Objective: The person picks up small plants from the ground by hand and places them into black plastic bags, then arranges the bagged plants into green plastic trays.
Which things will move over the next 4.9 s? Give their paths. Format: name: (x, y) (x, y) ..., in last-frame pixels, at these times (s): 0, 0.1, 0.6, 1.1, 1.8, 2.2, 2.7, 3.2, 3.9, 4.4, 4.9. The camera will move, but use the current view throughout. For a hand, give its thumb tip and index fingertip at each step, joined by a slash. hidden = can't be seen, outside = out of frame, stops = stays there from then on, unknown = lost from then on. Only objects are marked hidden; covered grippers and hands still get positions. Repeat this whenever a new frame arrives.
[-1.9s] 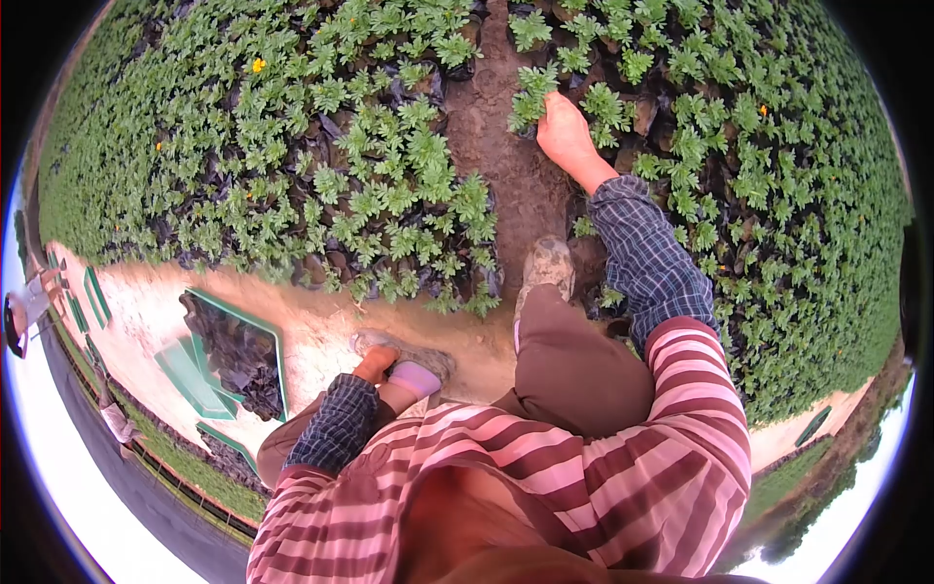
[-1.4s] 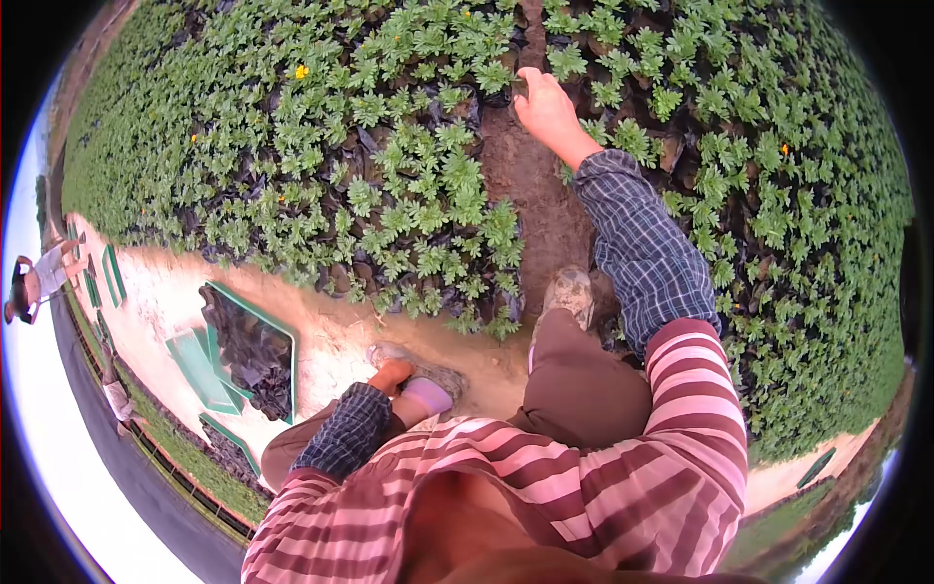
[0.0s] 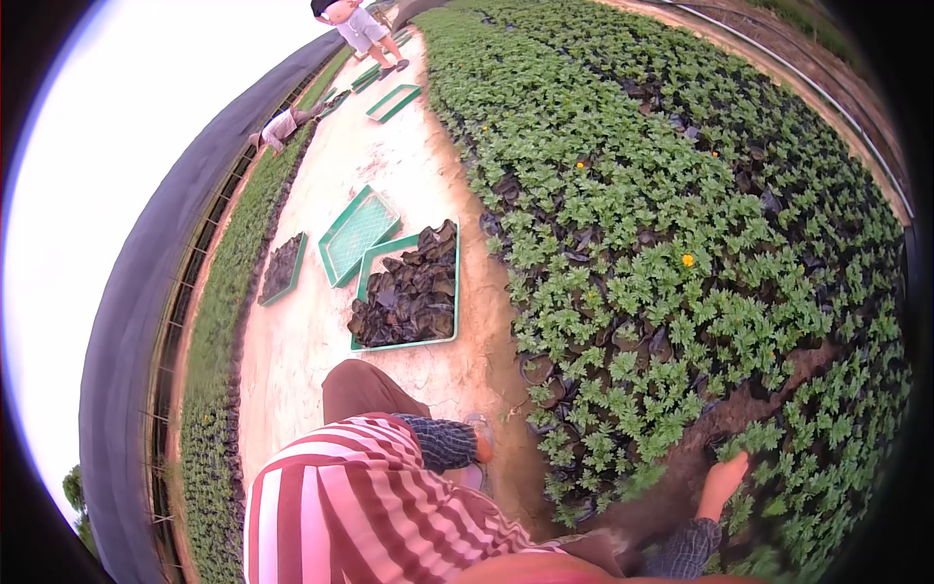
left hand: (468, 427)/(459, 426) (471, 428)/(462, 427) (497, 458)/(495, 446) (437, 343)/(420, 341) (437, 325)/(429, 328) (439, 323)/(424, 319) (430, 323)/(425, 328) (430, 326)/(418, 322) (422, 323)/(409, 322) (432, 325)/(422, 326) (425, 334)/(410, 332)
right hand: (730, 464)/(740, 455) (733, 473)/(743, 462) (715, 572)/(725, 565) outside (658, 546)/(669, 545) (669, 551)/(678, 550) (669, 557)/(678, 556) (678, 562)/(693, 561) (680, 561)/(695, 560) (678, 563)/(690, 562) (680, 557)/(687, 560)

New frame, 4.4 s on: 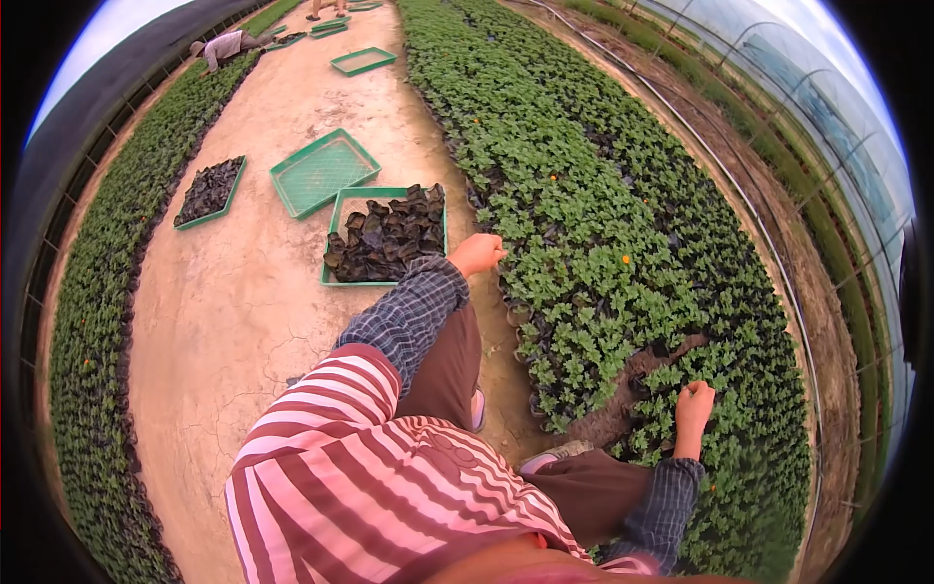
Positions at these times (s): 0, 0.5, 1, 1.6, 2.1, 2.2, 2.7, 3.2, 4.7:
left hand: (505, 255)/(494, 254) (505, 259)/(492, 256) (502, 261)/(490, 258) (500, 263)/(491, 256) (494, 264)/(484, 256) (493, 264)/(484, 257) (491, 265)/(483, 256) (490, 265)/(484, 256) (646, 575)/(668, 561)

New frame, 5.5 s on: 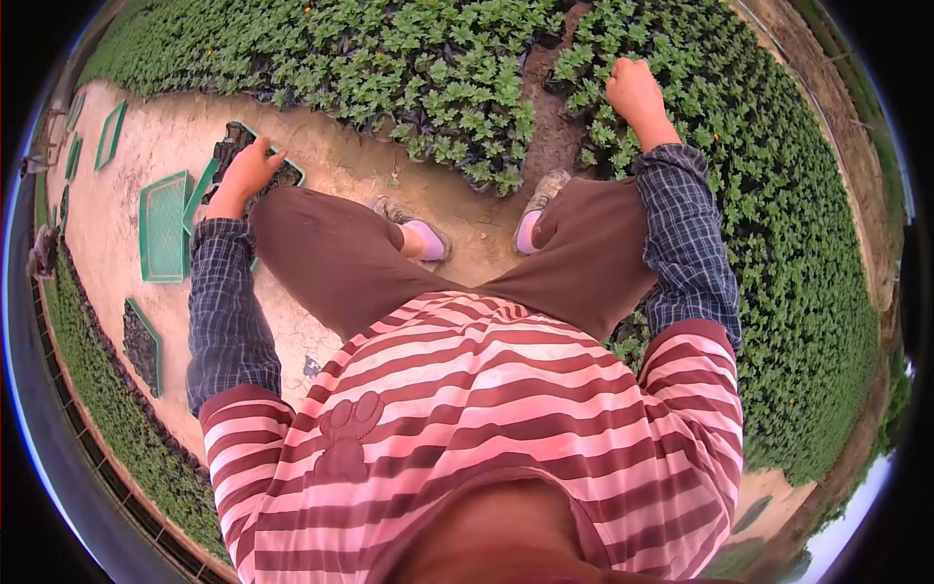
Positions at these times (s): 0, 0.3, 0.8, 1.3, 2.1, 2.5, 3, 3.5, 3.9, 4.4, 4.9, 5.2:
left hand: (284, 157)/(269, 152) (280, 166)/(274, 180) (278, 168)/(277, 180) (281, 170)/(274, 177) (290, 175)/(286, 179) (291, 179)/(280, 185) (281, 182)/(273, 188) (273, 178)/(245, 184) (270, 210)/(261, 221) (395, 309)/(390, 314) (362, 250)/(359, 264) (348, 219)/(346, 234)
right hand: (614, 79)/(619, 71) (614, 78)/(618, 69) (617, 76)/(621, 71) (618, 77)/(621, 73) (598, 71)/(604, 71) (602, 71)/(607, 72) (624, 79)/(630, 80) (633, 80)/(636, 82) (614, 78)/(618, 74) (576, 58)/(573, 49) (549, 64)/(544, 58) (527, 52)/(523, 48)

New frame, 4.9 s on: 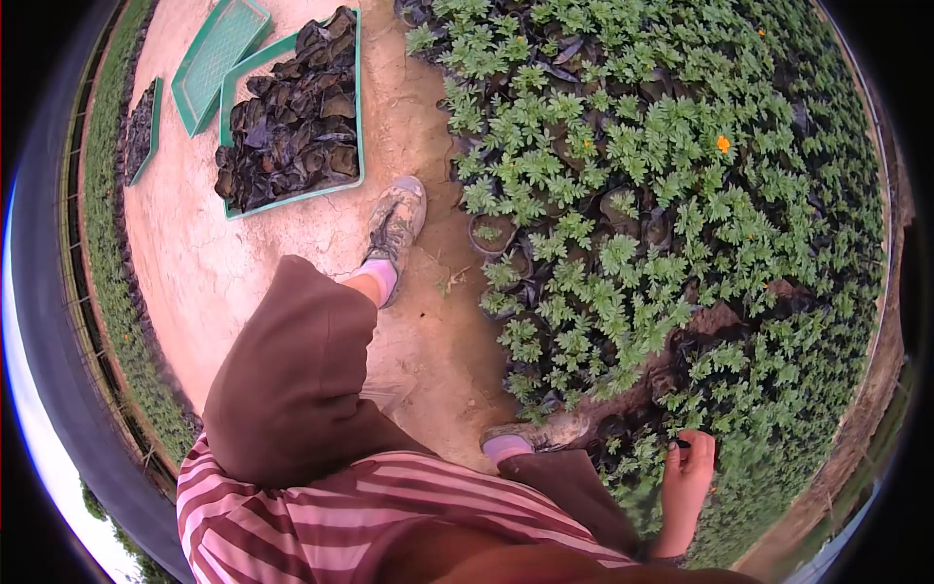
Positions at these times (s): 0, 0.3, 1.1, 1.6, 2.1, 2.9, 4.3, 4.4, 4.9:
black plastic bag of soil: (534, 82) (534, 82) (534, 82) hidden hidden (305, 27) hidden hidden hidden
black plastic bag of soil: (619, 209) (619, 209) (619, 209) (619, 209) (619, 209) (619, 209) hidden hidden (561, 126)
left hand: (335, 397)/(328, 390) (337, 378)/(328, 374) (325, 266)/(317, 266) (560, 63)/(554, 60) (550, 86)/(552, 87) (306, 22)/(292, 30) (652, 234)/(649, 230) (652, 238)/(648, 234) (541, 97)/(552, 89)
right hand: (676, 448)/(685, 438) (695, 390)/(699, 380) (642, 498)/(652, 493) (651, 487)/(658, 485) (647, 487)/(661, 478) (624, 506)/(636, 497) (638, 515)/(659, 502) (637, 515)/(659, 502) (644, 486)/(657, 482)

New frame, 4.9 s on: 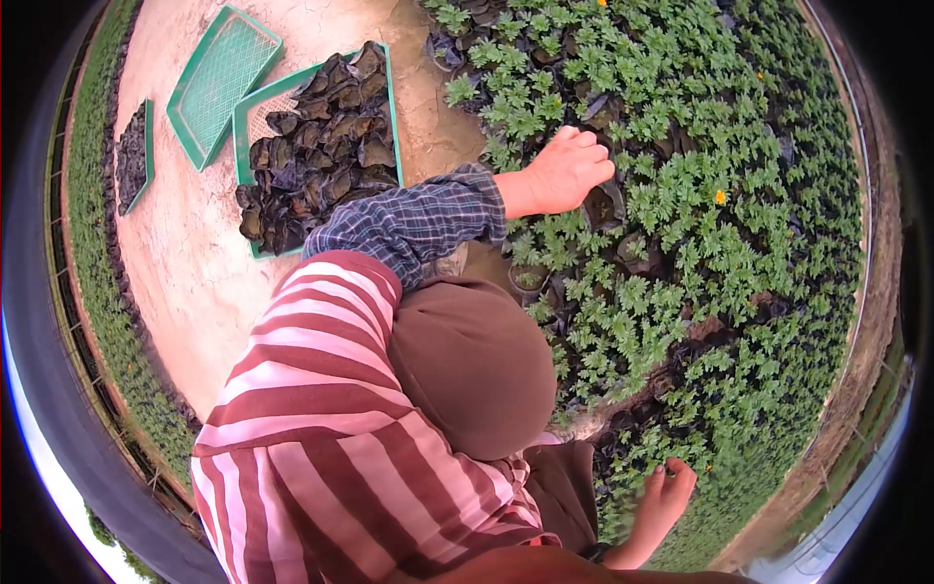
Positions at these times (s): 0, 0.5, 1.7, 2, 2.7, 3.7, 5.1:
black plastic bag of soil: (603, 204) (260, 89) (253, 156) (249, 150) hidden hidden hidden
left hand: (589, 179)/(600, 175) (243, 97)/(236, 101) (244, 155)/(243, 171) (255, 164)/(243, 159) (676, 153)/(677, 151) (383, 38)/(375, 35) (472, 3)/(471, 1)
right hand: (663, 468)/(671, 464) (635, 492)/(636, 492) (651, 479)/(649, 481) (649, 475)/(647, 477) (678, 463)/(688, 454) (636, 497)/(637, 497) (630, 496)/(631, 500)

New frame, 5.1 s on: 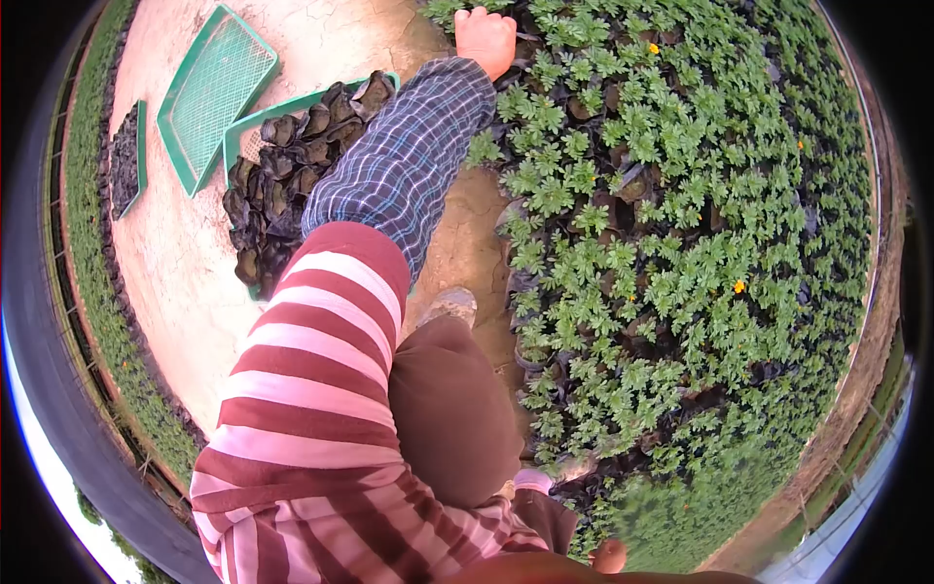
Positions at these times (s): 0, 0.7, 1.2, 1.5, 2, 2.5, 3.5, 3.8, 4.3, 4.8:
black plastic bag of soil: hidden (249, 120) (239, 148) stops
black plastic bag of soil: hidden (500, 80) (500, 80) (503, 80) (507, 81) (516, 74) (508, 78) (483, 100) (355, 189) (379, 180)
left hand: (504, 34)/(501, 30) (234, 133)/(229, 131) (311, 90)/(307, 87) (489, 97)/(495, 90) (493, 117)/(488, 99) (498, 89)/(497, 85) (491, 102)/(494, 98) (465, 92)/(464, 85) (317, 206)/(303, 188) (355, 284)/(361, 280)

